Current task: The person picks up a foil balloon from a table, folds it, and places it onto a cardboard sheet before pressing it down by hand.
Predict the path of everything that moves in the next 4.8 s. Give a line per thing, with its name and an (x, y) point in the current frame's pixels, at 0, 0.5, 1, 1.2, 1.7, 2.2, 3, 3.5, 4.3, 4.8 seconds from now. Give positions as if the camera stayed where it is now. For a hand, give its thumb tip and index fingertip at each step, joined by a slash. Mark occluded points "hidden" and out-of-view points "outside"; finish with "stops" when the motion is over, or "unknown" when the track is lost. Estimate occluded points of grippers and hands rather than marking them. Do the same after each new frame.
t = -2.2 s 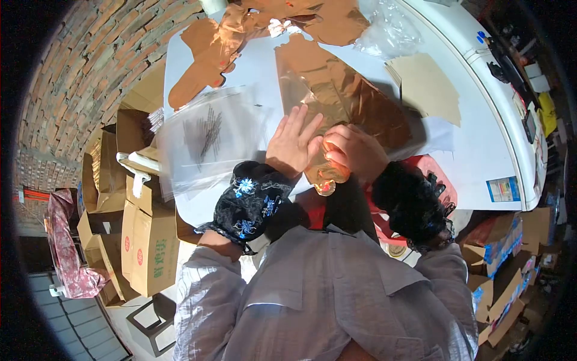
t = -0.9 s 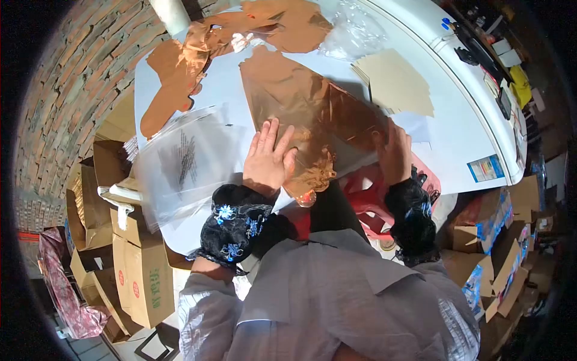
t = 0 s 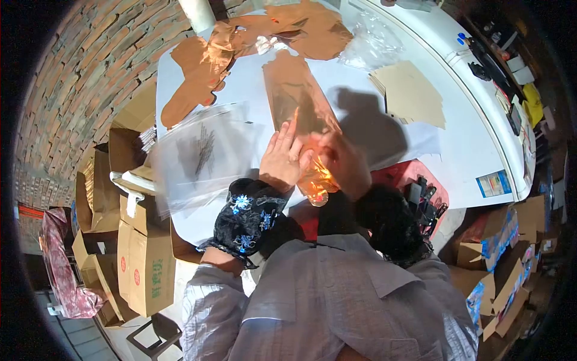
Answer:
left hand: (307, 154)/(302, 136) (295, 156)/(296, 128) (290, 144)/(296, 128) (292, 138)/(293, 124) (287, 133)/(292, 115) (284, 138)/(295, 116) (291, 122)/(283, 105) (296, 130)/(285, 108) (293, 126)/(286, 106) unknown
right hand: (324, 150)/(323, 140) (319, 164)/(317, 157) (316, 169)/(313, 161) (315, 174)/(311, 165) (304, 184)/(305, 167) (306, 187)/(307, 168) (309, 183)/(307, 168) (318, 167)/(315, 153) (307, 168)/(305, 138) (308, 168)/(306, 137)

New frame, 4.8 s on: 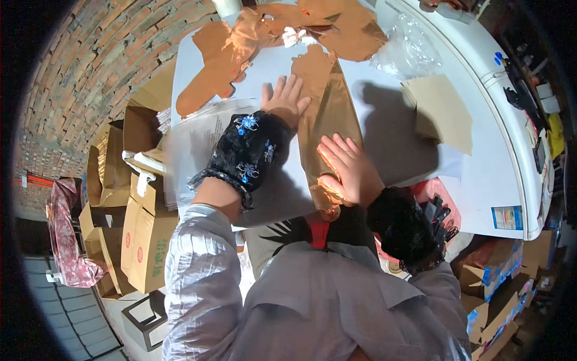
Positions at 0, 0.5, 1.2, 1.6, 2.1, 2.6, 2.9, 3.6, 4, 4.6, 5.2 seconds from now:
copper foil balloon: (327, 122) (331, 119) (329, 124) (329, 120) (330, 123) (332, 125) (331, 126) (336, 142) (335, 163) (336, 158) (334, 156)
beige cardboard sheet: (441, 110) (441, 110) (441, 110) (441, 110) (441, 110) (440, 109) (443, 110) (363, 101) (325, 120) (322, 115) (322, 114)
right hand: (324, 180)/(326, 147) (325, 178)/(326, 148) (333, 143)/(339, 113) (333, 93)/(333, 77) (435, 116)/(455, 105) (463, 134)/(477, 139) (468, 135)/(478, 141) (408, 129)/(404, 129) (360, 126)/(365, 114) (336, 122)/(328, 110) (335, 121)/(328, 107)

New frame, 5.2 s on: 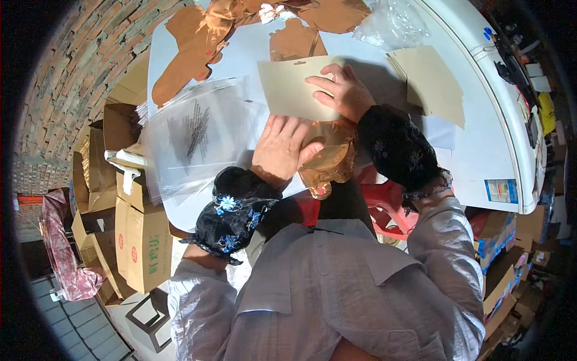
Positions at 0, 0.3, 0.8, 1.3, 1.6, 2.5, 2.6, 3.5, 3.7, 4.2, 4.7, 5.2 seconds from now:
copper foil balloon: (321, 131) (320, 132) (317, 135) (324, 135) (325, 131) (325, 131) (320, 126) (324, 130) (324, 128) (309, 82) stops
left hand: (319, 145)/(310, 118) (317, 151)/(308, 121) (307, 194)/(316, 149) (316, 173)/(318, 135) (309, 161)/(313, 143) (290, 136)/(300, 121) (296, 129)/(295, 120) (295, 137)/(296, 128) (296, 135)/(297, 128) (287, 107)/(285, 107) (285, 100)/(278, 99) (281, 101)/(279, 97)
right hand: (319, 95)/(311, 80) (319, 94)/(310, 80) (318, 94)/(309, 80) (318, 94)/(309, 80) (317, 94)/(310, 80) (319, 92)/(311, 80) (319, 95)/(312, 85) (321, 92)/(310, 80) (320, 89)/(310, 76) (329, 88)/(320, 70) (332, 77)/(330, 69) (326, 85)/(326, 68)

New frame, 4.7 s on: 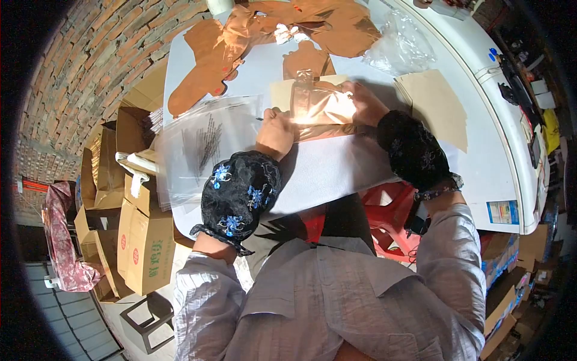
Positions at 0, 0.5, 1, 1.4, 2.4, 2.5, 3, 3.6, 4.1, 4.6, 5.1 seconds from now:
beige cardboard sheet: (313, 103) (314, 103) (310, 102) (310, 102) (310, 104) (310, 104) (310, 104) (310, 104) (310, 104) (311, 101) (321, 69)
left hand: (295, 121)/(289, 119) (292, 122)/(290, 118) (290, 123)/(287, 120) (290, 122)/(283, 115) (288, 121)/(282, 112) (300, 134)/(297, 121) (324, 162)/(313, 131) (321, 159)/(312, 132) (333, 150)/(323, 121) stops
right hand: (341, 101)/(339, 93) (334, 109)/(335, 92) (335, 103)/(335, 88) (342, 96)/(334, 85) (333, 155)/(321, 130) (333, 155)/(321, 131) (333, 156)/(322, 130) (344, 156)/(338, 123) (345, 154)/(339, 123) (341, 81)/(348, 64) (354, 53)/(351, 51)

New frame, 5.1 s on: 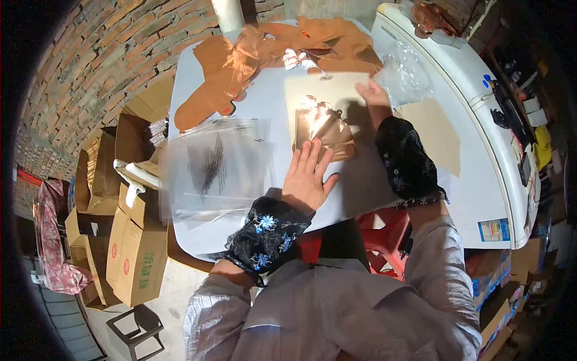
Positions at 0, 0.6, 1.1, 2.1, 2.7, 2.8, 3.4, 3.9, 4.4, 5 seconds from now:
copper foil balloon: (323, 131) (316, 95) (316, 96) (317, 92) (317, 92) (317, 92) (318, 91) (318, 97) (317, 98) (320, 92)
beige cardboard sheet: (328, 97) (323, 140) (317, 141) (319, 133) (319, 134) (319, 136) (321, 137) (321, 149) stops
left hand: (335, 177)/(329, 148) (336, 177)/(327, 157) (337, 178)/(324, 158) (336, 183)/(327, 153) (340, 137)/(341, 121) (342, 122)/(341, 109) (298, 91)/(298, 82) (299, 100)/(300, 92) (299, 89)/(290, 77) (307, 86)/(306, 87)
right hand: (359, 84)/(356, 82) (350, 120)/(356, 106) (318, 150)/(314, 131) (317, 144)/(314, 125) (316, 145)/(319, 126) (318, 148)/(323, 134) (315, 145)/(315, 125) (316, 160)/(314, 137) stops

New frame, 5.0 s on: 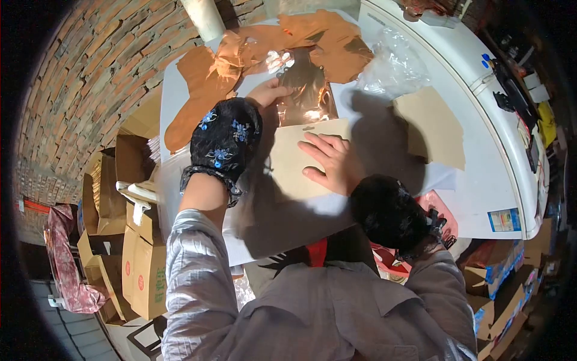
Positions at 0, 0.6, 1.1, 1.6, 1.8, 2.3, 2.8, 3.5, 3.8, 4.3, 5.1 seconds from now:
copper foil balloon: (305, 95) (324, 145) (318, 153) (321, 150) (321, 153) (321, 157) (317, 158) (318, 157) (318, 157) (324, 156) (329, 157)
beige cardboard sheet: (312, 158) (307, 161) (306, 163) (311, 163) (311, 163) (312, 160) (312, 160) (312, 160) (312, 160) (318, 162) (410, 195)
left hand: (292, 90)/(291, 90) (298, 155)/(295, 147) (307, 142)/(317, 123) (313, 136)/(324, 129) (325, 142)/(323, 130) (337, 163)/(324, 131) (335, 161)/(326, 129) (336, 162)/(328, 129) (336, 161)/(323, 128) (336, 161)/(323, 128) (336, 161)/(321, 132)
right hand: (308, 171)/(304, 145) (310, 171)/(309, 148) (310, 174)/(311, 150) (310, 176)/(316, 158) (313, 173)/(320, 159) (351, 166)/(350, 150) (336, 167)/(336, 143) (338, 161)/(337, 141) (335, 144)/(334, 128) (357, 153)/(359, 141) (451, 198)/(447, 192)

